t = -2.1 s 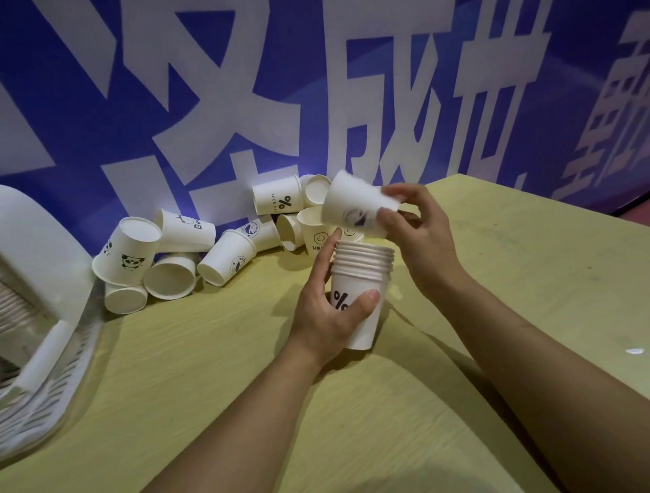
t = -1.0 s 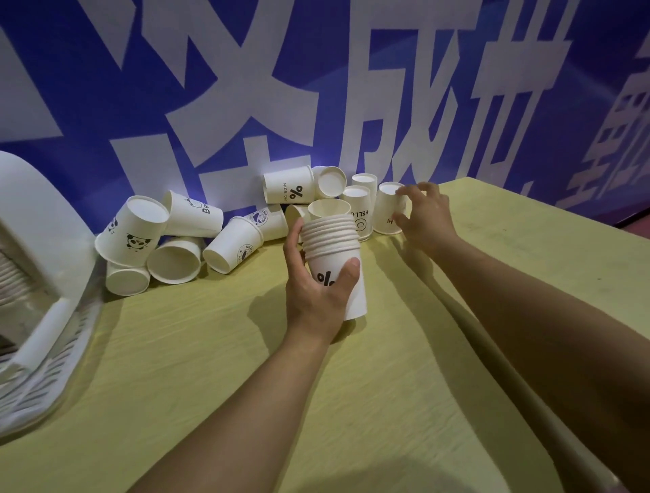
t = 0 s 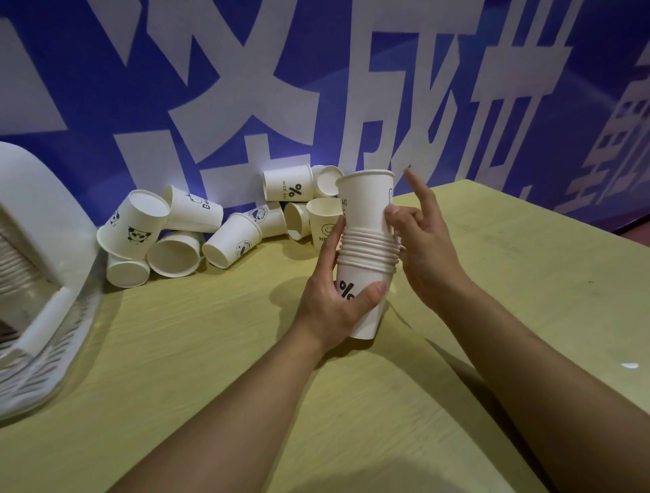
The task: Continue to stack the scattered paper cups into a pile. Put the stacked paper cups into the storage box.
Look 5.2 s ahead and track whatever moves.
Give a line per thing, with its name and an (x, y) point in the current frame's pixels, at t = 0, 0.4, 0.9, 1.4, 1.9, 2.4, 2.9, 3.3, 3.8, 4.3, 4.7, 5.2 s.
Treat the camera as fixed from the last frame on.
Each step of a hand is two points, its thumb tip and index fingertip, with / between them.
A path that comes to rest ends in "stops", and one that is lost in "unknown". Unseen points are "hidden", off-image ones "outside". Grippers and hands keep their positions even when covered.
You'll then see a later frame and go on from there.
stack of paper cups with % print: (364, 286) (349, 280) (339, 272) (340, 271) (363, 291) (350, 279) (340, 272) (344, 274) (410, 332) (232, 405) outside outside
paper cup with Hi dog drawing: (366, 201) (348, 218) (328, 219) hidden hidden hidden hidden hidden hidden hidden hidden hidden
paper cup with HELLO smiley: (354, 202) (354, 202) (354, 202) (379, 207) (359, 196) (351, 218) hidden hidden hidden hidden hidden hidden
paper cup with blue whale logo: (326, 181) (326, 181) (326, 181) (326, 181) (326, 181) (326, 181) (401, 214) (407, 224) (410, 195) (231, 229) outside hidden
left hand: (389, 282)/(345, 212) (375, 271)/(316, 208) (360, 266)/(308, 215) (359, 263)/(310, 213) (377, 277)/(343, 223) (369, 270)/(324, 215) (358, 262)/(309, 212) (362, 263)/(314, 211) (444, 349)/(411, 236) (235, 476)/(157, 277) outside outside
right hand: (384, 201)/(401, 172) (391, 208)/(376, 207) (371, 199)/(362, 189) (380, 203)/(387, 199) (391, 198)/(385, 215) (390, 208)/(374, 202) (385, 227)/(395, 192) (398, 241)/(398, 207) (415, 211)/(425, 177) (212, 233)/(205, 161) outside outside

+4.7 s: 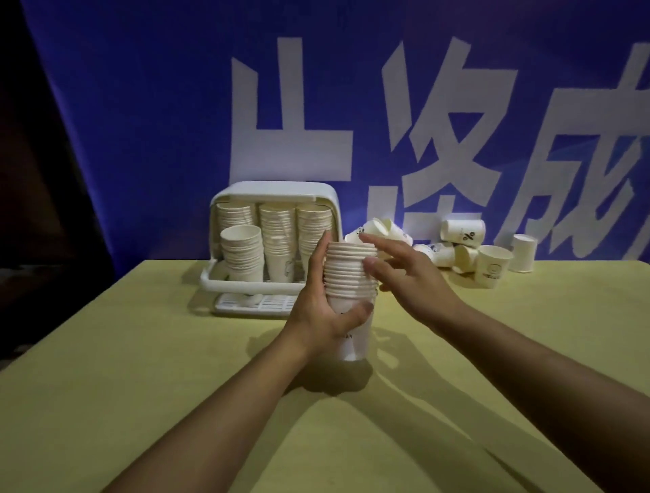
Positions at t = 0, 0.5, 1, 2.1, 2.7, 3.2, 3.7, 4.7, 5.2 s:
stack of paper cups with % print: (350, 302) (303, 235) (283, 255) (278, 265) stops
paper cup with HELLO smiley: (493, 265) (493, 265) (493, 265) (493, 265) (493, 265) (491, 265) (474, 279) (467, 278) (482, 290)
paper cup with Hi dog drawing: (522, 253) (522, 253) (522, 253) (522, 253) (522, 253) (522, 253) (522, 253) (516, 250) (522, 235)
left hand: (377, 301)/(330, 229) (271, 255)/(246, 211) (258, 261)/(228, 224) (250, 243)/(236, 227) (460, 288)/(459, 274) (471, 289)/(472, 271) (488, 301)/(458, 246) (480, 278)/(455, 252) (495, 288)/(477, 264)
right hand: (365, 254)/(358, 230) (282, 238)/(313, 189) (269, 262)/(289, 223) (307, 252)/(312, 224) (486, 275)/(498, 251) (481, 266)/(508, 249) (472, 277)/(488, 259) (510, 258)/(527, 232) (533, 231)/(552, 226)

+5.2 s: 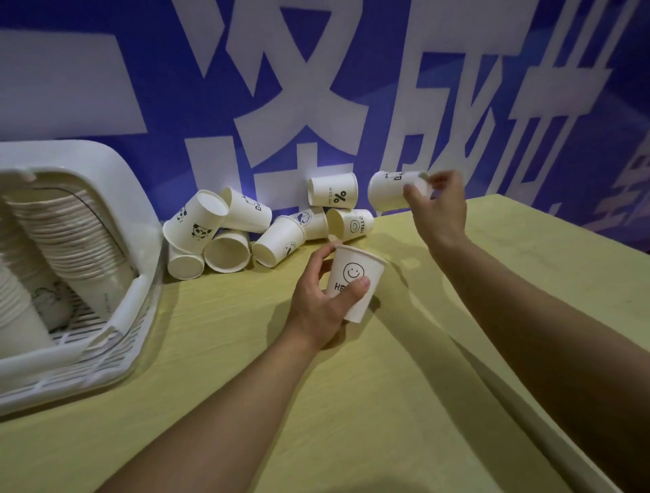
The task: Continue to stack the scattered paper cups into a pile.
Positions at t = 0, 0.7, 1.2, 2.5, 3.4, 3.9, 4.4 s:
paper cup with HELLO smiley: (354, 283) (347, 282) (305, 264) (344, 277) (342, 278) (327, 268) (332, 270)
paper cup with Hi dog drawing: (397, 191) (350, 234) (296, 235) hidden hidden hidden hidden
paper cup with % print: (333, 190) (333, 190) (332, 192) (349, 216) (331, 218) (322, 234) hidden
paper cup with HELLO smiley: (349, 225) (349, 225) (349, 225) hidden hidden hidden (429, 238)
left hand: (369, 280)/(346, 243) (364, 277)/(325, 229) (320, 253)/(277, 230) (360, 272)/(321, 226) (360, 269)/(296, 222) (345, 262)/(304, 231) (347, 266)/(313, 228)
right hand: (409, 185)/(428, 175) (375, 237)/(370, 216) (337, 213)/(339, 188) (356, 194)/(363, 197) (335, 213)/(340, 187) (370, 238)/(373, 220) (415, 234)/(443, 211)

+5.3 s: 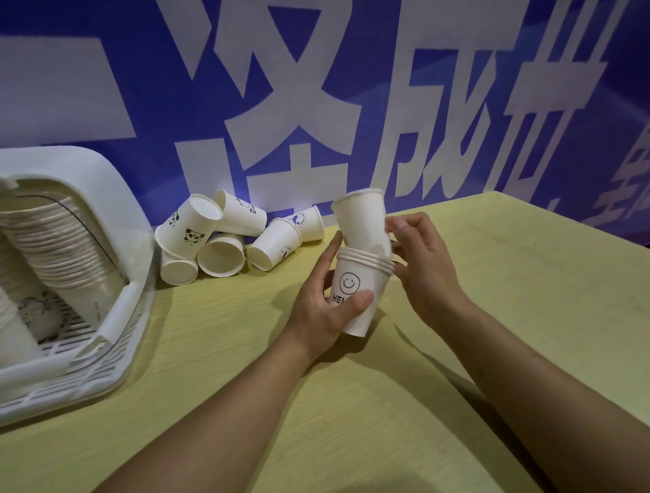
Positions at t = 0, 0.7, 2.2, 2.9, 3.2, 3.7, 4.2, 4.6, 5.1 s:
paper cup with HELLO smiley: (359, 294) (247, 298) (227, 302) (224, 283) (258, 302) (216, 293) (216, 293) (222, 295) (255, 316)
paper cup with HELLO smiley: (363, 223) (244, 259) hidden hidden hidden hidden hidden hidden hidden
paper cup with Hi dog drawing: (241, 215) (241, 215) (241, 215) (307, 227) (289, 258) (215, 248) hidden hidden hidden
paper cup with blue whale logo: (307, 225) (307, 225) (307, 225) (307, 225) (307, 225) (307, 225) (310, 229) (336, 240) (286, 225)
left hand: (375, 294)/(342, 232) (278, 297)/(230, 240) (247, 286)/(205, 243) (248, 281)/(186, 233) (285, 312)/(235, 240) (243, 280)/(185, 234) (235, 276)/(186, 249) (242, 279)/(192, 245) (272, 323)/(250, 251)
right hand: (390, 221)/(387, 225) (308, 236)/(303, 218) (287, 268)/(291, 233) (308, 243)/(336, 209) (286, 248)/(294, 211) (291, 228)/(290, 204) (318, 242)/(307, 208) (334, 255)/(336, 223) (286, 254)/(304, 195)

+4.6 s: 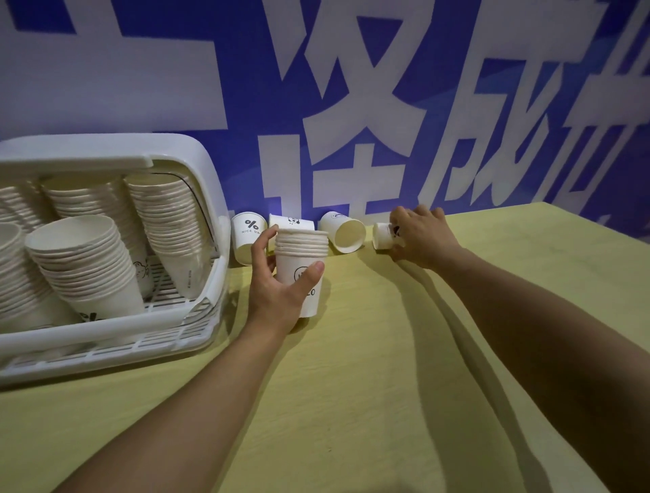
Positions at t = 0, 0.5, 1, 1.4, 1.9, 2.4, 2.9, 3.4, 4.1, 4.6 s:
paper cup with HELLO smiley: (301, 273) (336, 293) (328, 291) (305, 280) (291, 272) (313, 272) (296, 263) (273, 265) (329, 301) (172, 363)
paper cup with blue whale logo: (391, 236) (363, 216) (336, 219) (305, 237) hidden hidden hidden hidden hidden hidden
white paper cup with line drawing: (342, 232) (342, 232) (342, 232) (342, 232) (330, 230) (340, 205) (277, 227) hidden hidden hidden
paper cup with panda print: (291, 225) (291, 225) (291, 225) (291, 225) (291, 225) (291, 225) (291, 225) (287, 227) (337, 222) (80, 345)
left hand: (320, 261)/(278, 227) (355, 299)/(331, 237) (349, 288)/(316, 226) (326, 267)/(285, 224) (308, 259)/(266, 224) (336, 277)/(298, 220) (317, 263)/(269, 216) (294, 254)/(239, 223) (361, 299)/(312, 226) (216, 358)/(128, 283)
right hand: (388, 250)/(392, 220) (360, 242)/(384, 189) (344, 235)/(362, 190) (349, 232)/(344, 218) (325, 245)/(341, 219) (364, 184)/(367, 169) (310, 206)/(306, 205) (299, 244)/(300, 207) (336, 236)/(347, 171) (240, 255)/(235, 248)

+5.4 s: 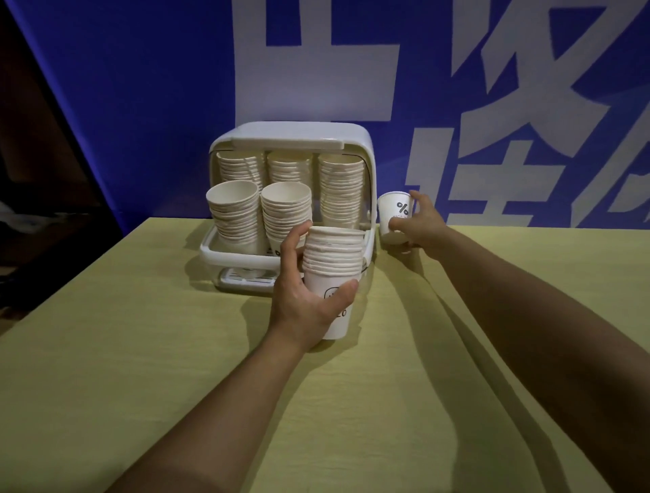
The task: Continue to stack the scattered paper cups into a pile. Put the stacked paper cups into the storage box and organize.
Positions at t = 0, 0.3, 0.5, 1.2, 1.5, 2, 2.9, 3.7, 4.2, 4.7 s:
paper cup with HELLO smiley: (332, 283) (353, 299) (354, 305) (344, 196) (332, 222) (334, 234) stops
paper cup with % print: (394, 217) (423, 175) (381, 205) (348, 143) hidden hidden hidden hidden hidden hidden
clear storage box lid with white handle: (288, 143) (288, 143) (288, 143) (288, 143) (288, 143) (288, 143) (285, 142) (279, 179) (277, 187) (276, 191)
left hand: (358, 285)/(314, 224) (378, 306)/(345, 233) (381, 307)/(332, 225) (249, 221)/(218, 172) (250, 240)/(219, 189) (246, 236)/(216, 186) (208, 158)/(197, 145) (237, 243)/(210, 175) (240, 230)/(210, 179) (230, 210)/(212, 183)
right hand: (386, 226)/(409, 194) (413, 200)/(456, 142) (377, 231)/(406, 159) (328, 191)/(370, 126) (319, 230)/(353, 177) (321, 243)/(349, 187) (348, 174)/(360, 148) (342, 238)/(362, 188) (334, 234)/(345, 189) (322, 196)/(327, 183)

